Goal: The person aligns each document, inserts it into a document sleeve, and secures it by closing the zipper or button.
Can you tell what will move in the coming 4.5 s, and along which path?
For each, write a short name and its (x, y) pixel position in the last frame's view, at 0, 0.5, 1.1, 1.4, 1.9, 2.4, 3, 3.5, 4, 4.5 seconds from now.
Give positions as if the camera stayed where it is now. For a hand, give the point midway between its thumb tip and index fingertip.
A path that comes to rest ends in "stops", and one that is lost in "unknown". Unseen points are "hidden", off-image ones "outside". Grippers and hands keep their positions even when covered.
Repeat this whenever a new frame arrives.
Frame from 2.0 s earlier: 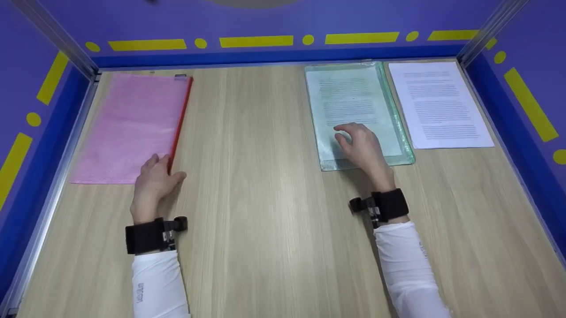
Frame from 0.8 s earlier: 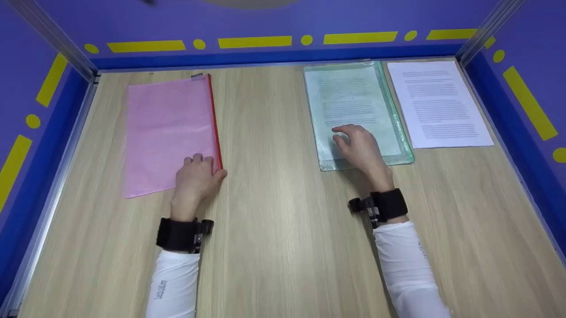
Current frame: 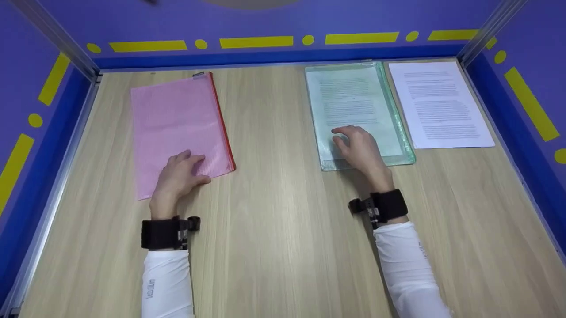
pink document pouch with red zipper: (180, 132) (181, 131) (182, 130) (182, 132) (183, 134) (204, 130) (232, 127) (248, 135) (264, 141) (270, 149)
left hand: (210, 171) (212, 172) (212, 168) (212, 172) (214, 168) (237, 160) (265, 160) (278, 164) (256, 159) (256, 166)
right hand: (335, 138) (336, 139) (335, 139) (335, 139) (333, 139) (310, 145) (287, 144) (302, 153) (324, 143) (329, 142)

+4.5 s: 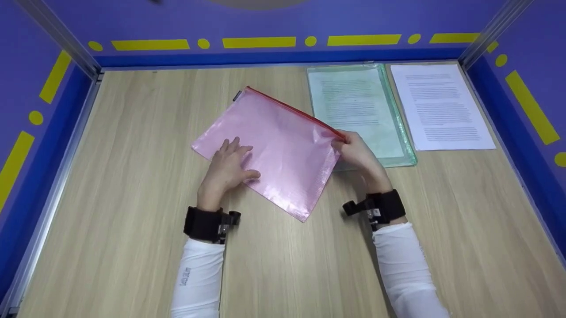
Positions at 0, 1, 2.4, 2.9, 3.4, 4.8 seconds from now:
pink document pouch with red zipper: (272, 149) (273, 150) (277, 154) (279, 153) (285, 152) (294, 152)
left hand: (258, 166) (266, 177) (219, 146) (216, 140) (224, 139) (237, 135)
right hand: (331, 143) (322, 152) (326, 142) (330, 140) (343, 130) (348, 120)

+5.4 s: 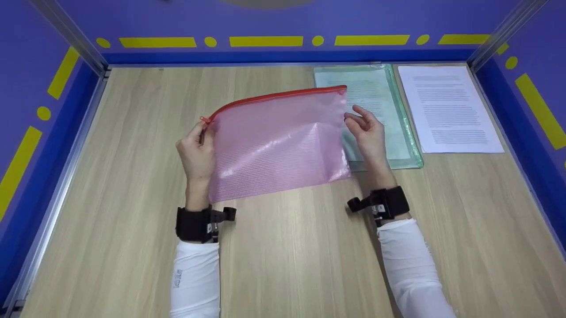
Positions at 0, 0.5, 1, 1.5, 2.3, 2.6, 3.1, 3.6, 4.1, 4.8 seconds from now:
pink document pouch with red zipper: (279, 144) (249, 124) (267, 126) (271, 126) stops
left hand: (218, 128) (206, 123) (250, 135) (269, 144) (280, 150) (282, 150) stops
right hand: (351, 117) (336, 125) (312, 137) (289, 152) (285, 158) (288, 158) (292, 153) (298, 150) (297, 147) (298, 145)

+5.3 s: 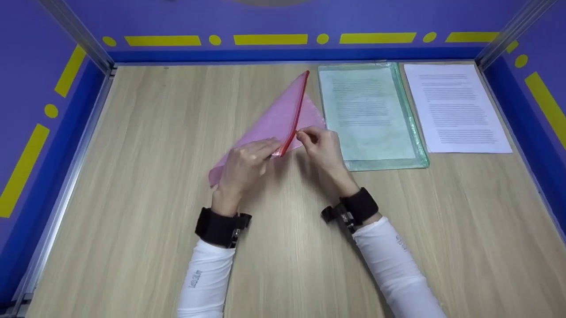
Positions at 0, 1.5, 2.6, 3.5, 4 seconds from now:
pink document pouch with red zipper: (277, 128) (262, 139) (274, 146) stops
left hand: (281, 152) (219, 132) (238, 135) (245, 138) (245, 138)
right hand: (302, 137) (329, 119) (308, 126) (293, 118) (295, 123)

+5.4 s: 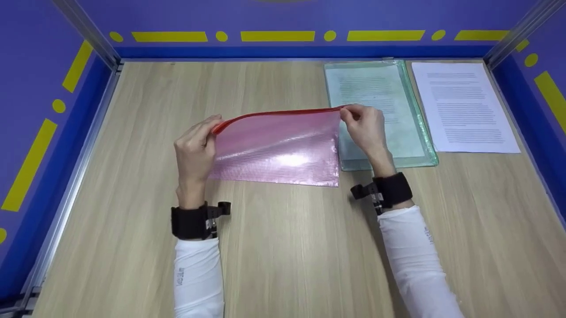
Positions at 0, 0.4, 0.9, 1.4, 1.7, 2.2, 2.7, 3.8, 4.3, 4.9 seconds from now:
pink document pouch with red zipper: hidden (277, 152) (272, 151) (273, 152) (274, 153) (274, 155) (275, 162) (290, 97) (289, 93) (275, 112)

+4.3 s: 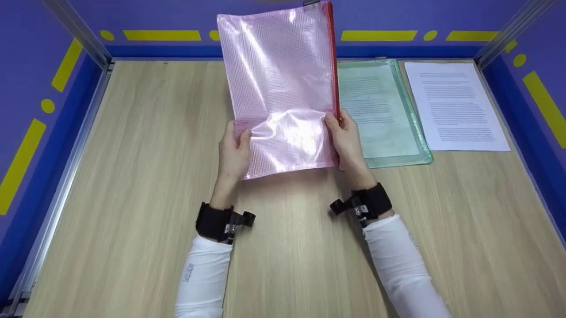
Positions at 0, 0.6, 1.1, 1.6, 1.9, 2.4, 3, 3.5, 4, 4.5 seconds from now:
pink document pouch with red zipper: (284, 93) (271, 111) (268, 126) (267, 126) (265, 125) (262, 122) (251, 118) stops
left hand: (252, 131) (238, 133) (235, 137) (233, 138) (255, 157) (257, 165) (247, 162) (255, 162) stops
right hand: (330, 115) (317, 133) (314, 141) (311, 151) (310, 160) (306, 174) (292, 168) (292, 163) (346, 141) (414, 129)

